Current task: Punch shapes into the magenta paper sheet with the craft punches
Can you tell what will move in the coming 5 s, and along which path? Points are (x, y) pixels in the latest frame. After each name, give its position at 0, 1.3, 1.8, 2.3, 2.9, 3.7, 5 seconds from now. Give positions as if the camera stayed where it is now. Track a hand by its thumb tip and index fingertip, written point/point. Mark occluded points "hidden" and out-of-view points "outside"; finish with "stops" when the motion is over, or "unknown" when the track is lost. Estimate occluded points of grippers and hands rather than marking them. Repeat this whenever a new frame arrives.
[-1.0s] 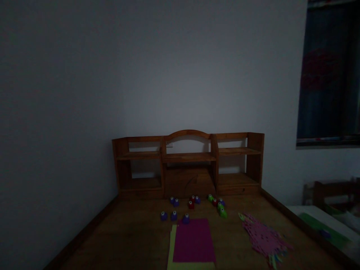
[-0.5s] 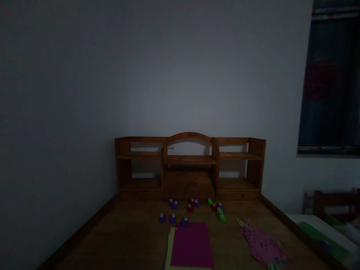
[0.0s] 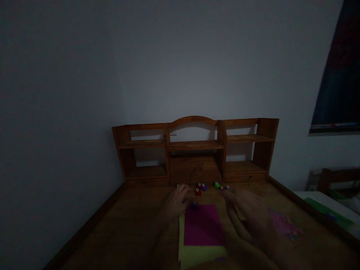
magenta paper sheet: (203, 225) (203, 225) (202, 226) (203, 215) (203, 204) (203, 205) (205, 194)
purple craft punch: (194, 205) (194, 206) (194, 202) (189, 196) (183, 190) (182, 194) (185, 192)
left hand: (192, 197)/(194, 192) (196, 209)/(195, 204) (196, 204)/(195, 200) unknown
right hand: (230, 208)/(220, 197) (211, 198)/(216, 208) (209, 201)/(211, 208) (211, 197)/(212, 200) (215, 190)/(214, 191) stops

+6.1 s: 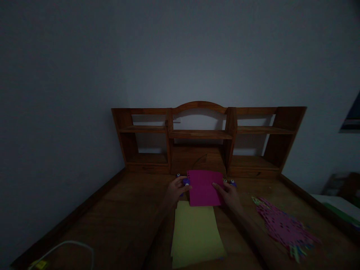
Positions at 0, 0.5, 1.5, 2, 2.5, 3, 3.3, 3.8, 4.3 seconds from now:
left hand: (192, 187)/(188, 180) (190, 185)/(187, 178) (189, 183)/(188, 179) (187, 181)/(188, 181) (192, 188)/(187, 180) (191, 185)/(189, 180) (191, 185)/(188, 181) (191, 186)/(188, 181) (177, 175)/(178, 174)

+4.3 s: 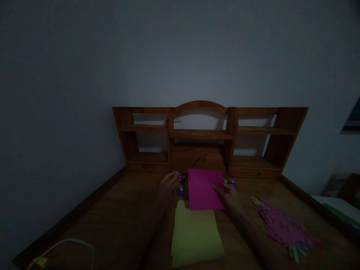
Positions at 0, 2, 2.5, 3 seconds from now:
magenta paper sheet: (206, 189) hidden (231, 173) (229, 172)
purple craft punch: (180, 178) (189, 192) (187, 192) hidden
left hand: (177, 174)/(178, 173) (194, 197)/(196, 190) (192, 191)/(194, 184) (199, 185)/(204, 180)

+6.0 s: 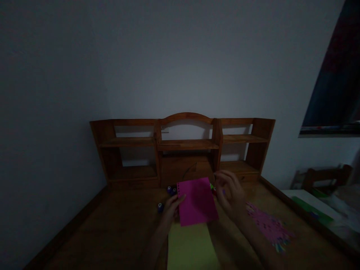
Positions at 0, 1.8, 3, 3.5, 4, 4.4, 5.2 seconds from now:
magenta paper sheet: (197, 201) (199, 193) (197, 193) (200, 193) (200, 193) (198, 195) (200, 200)
left hand: (185, 197)/(186, 195) (180, 192)/(181, 188) (181, 195)/(179, 191) (181, 193)/(179, 190) (181, 193)/(179, 190) (182, 194)/(181, 191) (185, 197)/(185, 192)
right hand: (220, 187)/(217, 178) (208, 198)/(206, 199) (208, 195)/(205, 195) (209, 194)/(207, 192) (209, 194)/(207, 192) (207, 197)/(205, 193) (206, 200)/(204, 198)

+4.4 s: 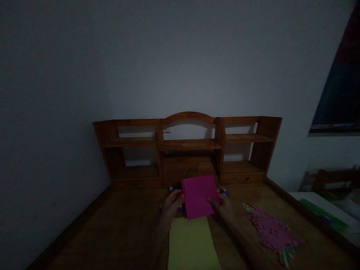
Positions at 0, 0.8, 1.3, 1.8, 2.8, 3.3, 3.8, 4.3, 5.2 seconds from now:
magenta paper sheet: (200, 197) (202, 202) (202, 202) (202, 203) (201, 205) (202, 207) (201, 206) stops
right hand: (209, 198)/(207, 195) (208, 201)/(206, 199) (208, 202)/(206, 200) (207, 203)/(205, 201) (207, 205)/(205, 201) (207, 208)/(206, 198) (206, 204)/(206, 203) (208, 201)/(208, 204) (208, 202)/(207, 201)

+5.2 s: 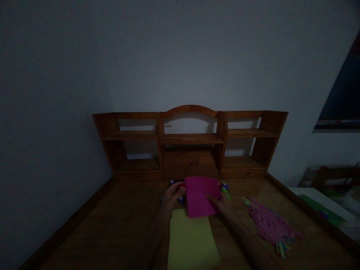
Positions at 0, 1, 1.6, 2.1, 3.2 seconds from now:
left hand: (184, 188)/(184, 183) (186, 192)/(184, 187) (188, 193)/(186, 187) stops

